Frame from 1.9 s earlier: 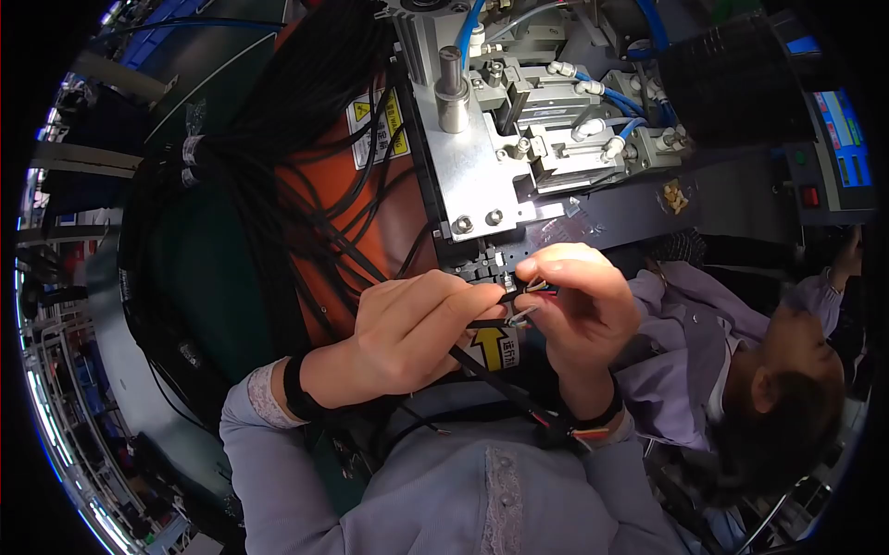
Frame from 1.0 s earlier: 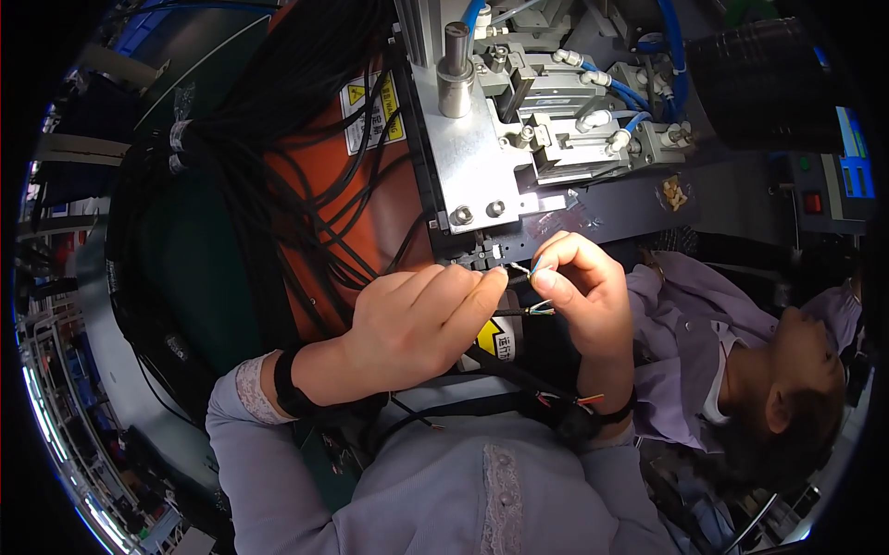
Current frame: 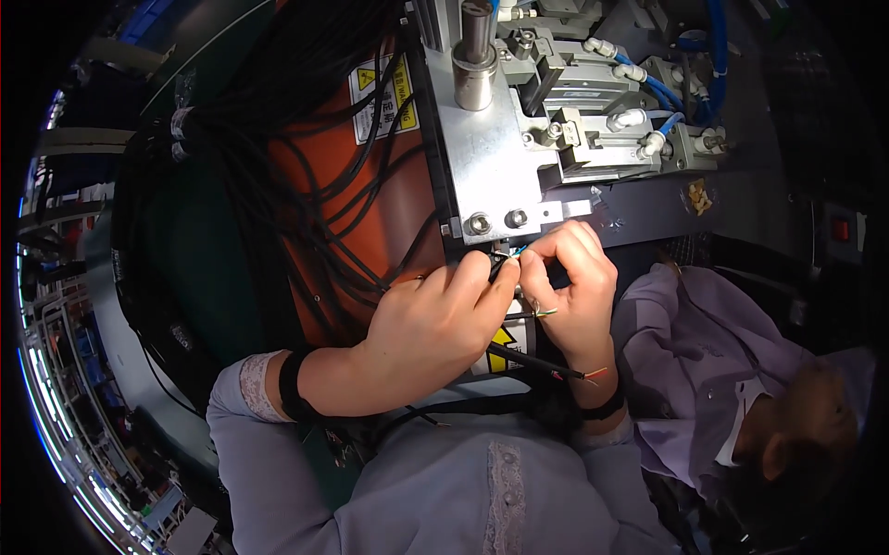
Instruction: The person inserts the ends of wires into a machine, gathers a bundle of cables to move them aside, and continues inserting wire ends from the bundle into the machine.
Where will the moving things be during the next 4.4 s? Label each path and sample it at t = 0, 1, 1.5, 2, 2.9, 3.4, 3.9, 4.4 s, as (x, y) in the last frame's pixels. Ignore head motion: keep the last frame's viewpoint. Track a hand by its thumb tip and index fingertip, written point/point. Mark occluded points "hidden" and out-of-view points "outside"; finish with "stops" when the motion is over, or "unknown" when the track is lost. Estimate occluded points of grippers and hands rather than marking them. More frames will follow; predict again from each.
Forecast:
small bunch of black cables with stripped ends: (483, 322) (478, 332) (504, 332) (502, 319) (507, 383) (494, 388) (477, 361) (469, 364)
left hand: (477, 299)/(499, 262) (473, 305)/(508, 275) (496, 305)/(517, 270) (491, 301)/(526, 269) (534, 365)/(549, 334) (512, 352)/(525, 338) (487, 330)/(509, 307) (473, 330)/(505, 310)
right hand: (532, 254)/(538, 257) (526, 263)/(533, 266) (548, 259)/(555, 261) (538, 260)/(545, 261) (552, 361)/(572, 335) (562, 334)/(578, 323) (542, 316)/(560, 311) (532, 319)/(560, 308)

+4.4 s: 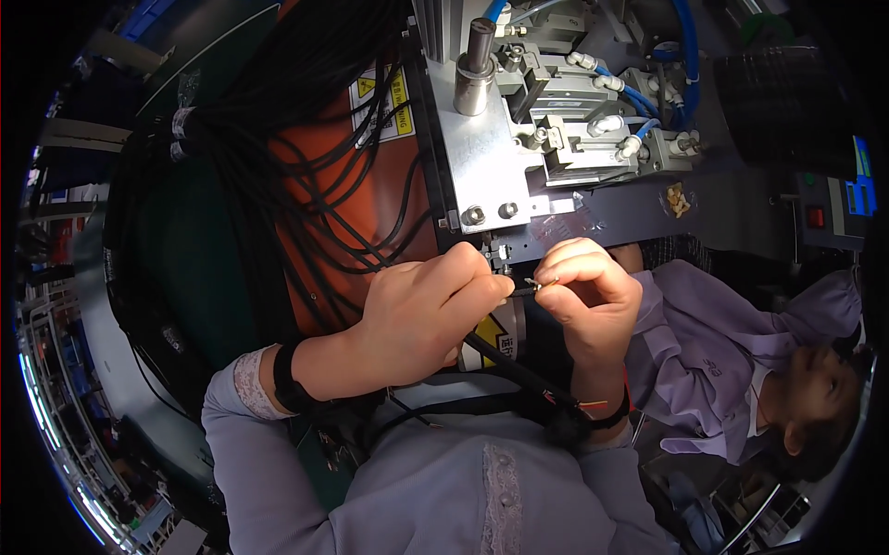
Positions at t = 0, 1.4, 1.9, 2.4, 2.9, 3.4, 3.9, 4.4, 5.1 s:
small bunch of black cables with stripped ends: (469, 330) (490, 310) (573, 283) (632, 299) (489, 338) (484, 340) (480, 334) (474, 327) (469, 313)
left hand: (471, 302)/(500, 277) (481, 278)/(514, 243) (570, 254)/(597, 229) (603, 277)/(610, 250) (508, 306)/(513, 293) (499, 314)/(492, 310) (485, 317)/(490, 306) (473, 306)/(512, 271) (456, 285)/(487, 249)
right hand: (525, 285)/(549, 273) (524, 238)/(531, 241) (607, 228)/(617, 222) (685, 317)/(688, 302) (552, 279)/(567, 270) (539, 274)/(556, 274) (520, 275)/(541, 269) (533, 273)/(538, 268) (507, 240)/(514, 248)

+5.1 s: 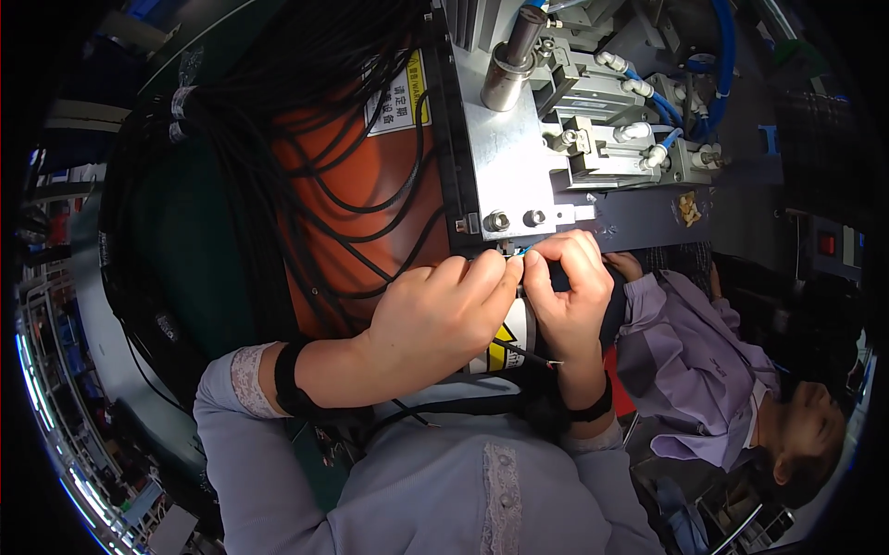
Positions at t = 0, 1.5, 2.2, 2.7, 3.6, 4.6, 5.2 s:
small bunch of black cables with stripped ends: (489, 326) (536, 343) (539, 314) (549, 328) (501, 257) (497, 265) hidden
left hand: (477, 295)/(513, 259) (550, 352)/(556, 333) (525, 315)/(532, 308) (528, 331)/(546, 316) (479, 289)/(509, 266) (463, 302)/(493, 270) (231, 303)/(229, 248)
right hand: (533, 249)/(541, 258) (607, 318)/(589, 309) (563, 318)/(578, 301) (572, 323)/(583, 312) (535, 250)/(542, 254) (529, 250)/(535, 254) (608, 352)/(610, 354)

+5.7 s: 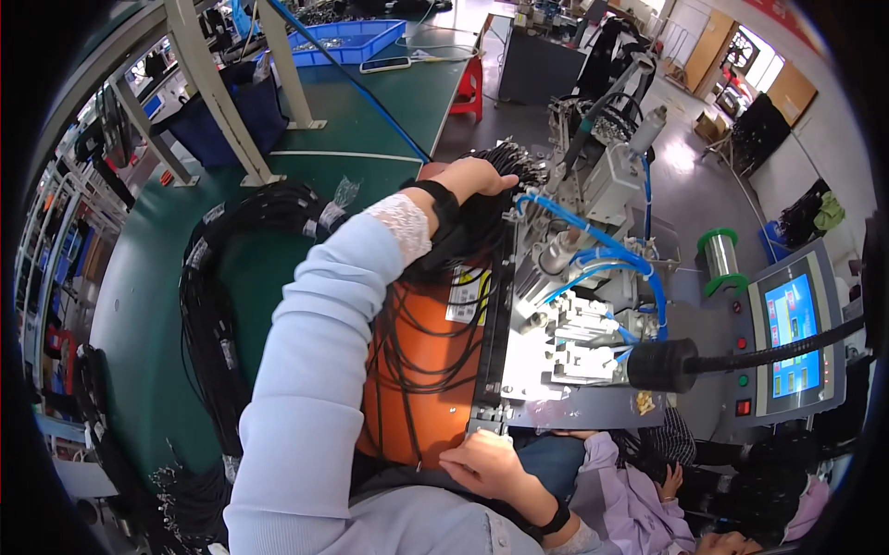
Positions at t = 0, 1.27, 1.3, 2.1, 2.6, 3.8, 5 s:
black cable bundle with metal connectors: (479, 211) (401, 166) (387, 164) (336, 201) (371, 150) (409, 207) (409, 207)
bunch of black cables with colored wire ends: (338, 392) (338, 392) (338, 392) (338, 392) (338, 392) (390, 374) (465, 449)
left hand: (515, 180)/(478, 179) (374, 129)/(379, 128) (349, 124)/(355, 123) (250, 185)/(259, 183) (305, 112)/(285, 99) (365, 440)/(371, 424) (524, 430)/(526, 418)
right hand: (444, 463)/(444, 457) (399, 437)/(398, 430) (399, 437)/(398, 430) (390, 425)/(393, 425) (389, 431)/(384, 421) (376, 452)/(358, 443) (534, 439)/(542, 433)

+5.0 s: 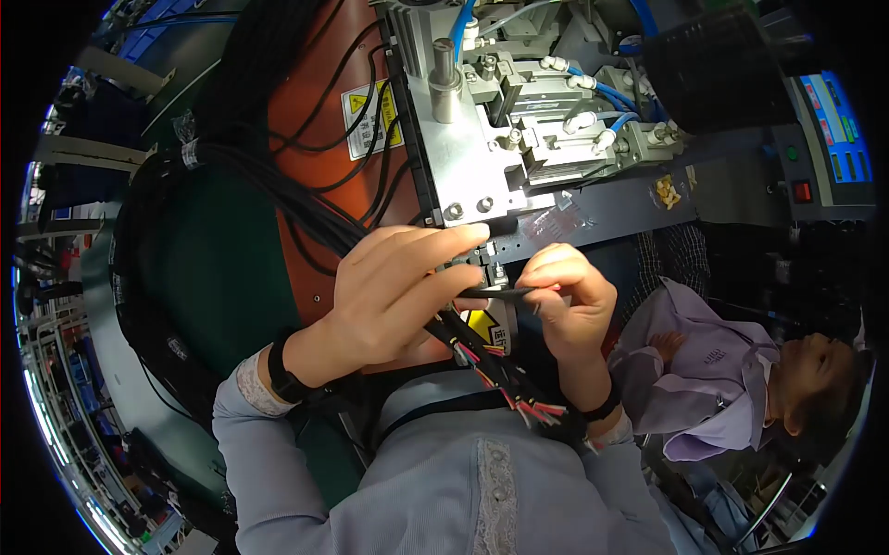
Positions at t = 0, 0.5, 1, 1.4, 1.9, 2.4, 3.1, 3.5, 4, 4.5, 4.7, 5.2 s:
bunch of black cables with colored wire ends: (451, 326) (470, 329) (475, 333) (481, 334) (481, 331) (491, 327) (491, 304) (467, 309) (470, 327) (471, 328) (477, 327) (492, 326)
left hand: (477, 294)/(467, 270) (472, 279)/(465, 258) (462, 279)/(453, 259) (463, 286)/(459, 257) (458, 288)/(459, 253) (440, 281)/(458, 250) (442, 265)/(451, 246) (422, 262)/(427, 247) (466, 283)/(465, 251) (467, 278)/(455, 263) (463, 273)/(454, 258) (448, 270)/(470, 244)
right hand: (514, 301)/(525, 284) (488, 257)/(506, 244) (472, 256)/(490, 249) (479, 250)/(495, 246) (478, 252)/(496, 253) (479, 243)/(485, 243) (484, 240)/(488, 246) (498, 239)/(508, 228) (482, 259)/(500, 234) (474, 252)/(491, 248) (477, 245)/(490, 243) (487, 237)/(495, 239)

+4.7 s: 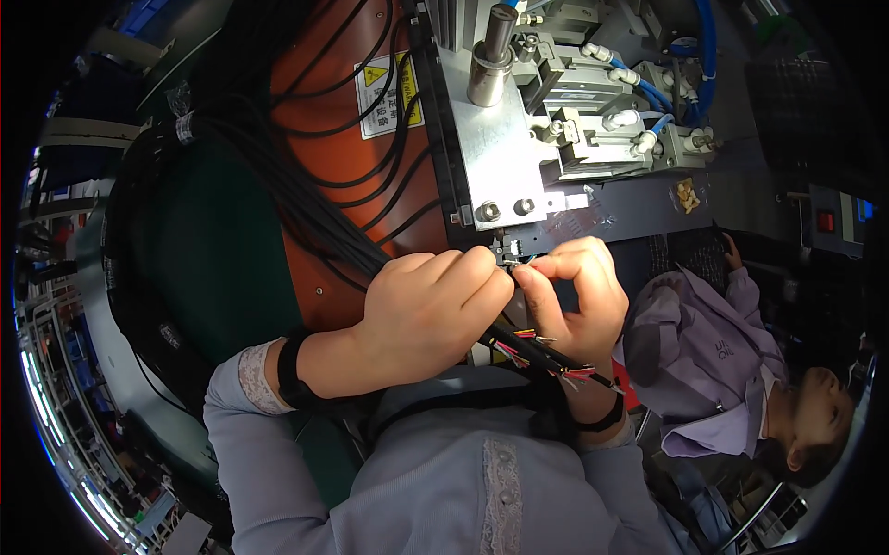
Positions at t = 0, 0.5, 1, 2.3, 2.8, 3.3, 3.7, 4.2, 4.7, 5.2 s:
bunch of black cables with colored wire ends: (489, 330) (492, 328) (498, 318) (491, 371) (478, 344) (474, 374) (480, 338) (479, 325) (499, 317) (493, 321)
left hand: (498, 297)/(490, 282) (478, 290)/(507, 262) (481, 277)/(505, 250) (493, 329)/(520, 305) (495, 301)/(507, 265) (479, 332)/(501, 300) (475, 294)/(496, 262) (460, 286)/(490, 251) (479, 281)/(493, 249) (471, 270)/(481, 252)
right hand: (518, 266)/(536, 267) (524, 251)/(534, 255) (520, 243)/(528, 247) (530, 325)/(551, 312) (523, 282)/(546, 237) (523, 309)/(543, 293) (522, 274)/(539, 264) (507, 244)/(513, 245) (521, 245)/(527, 248) (550, 241)/(555, 236)

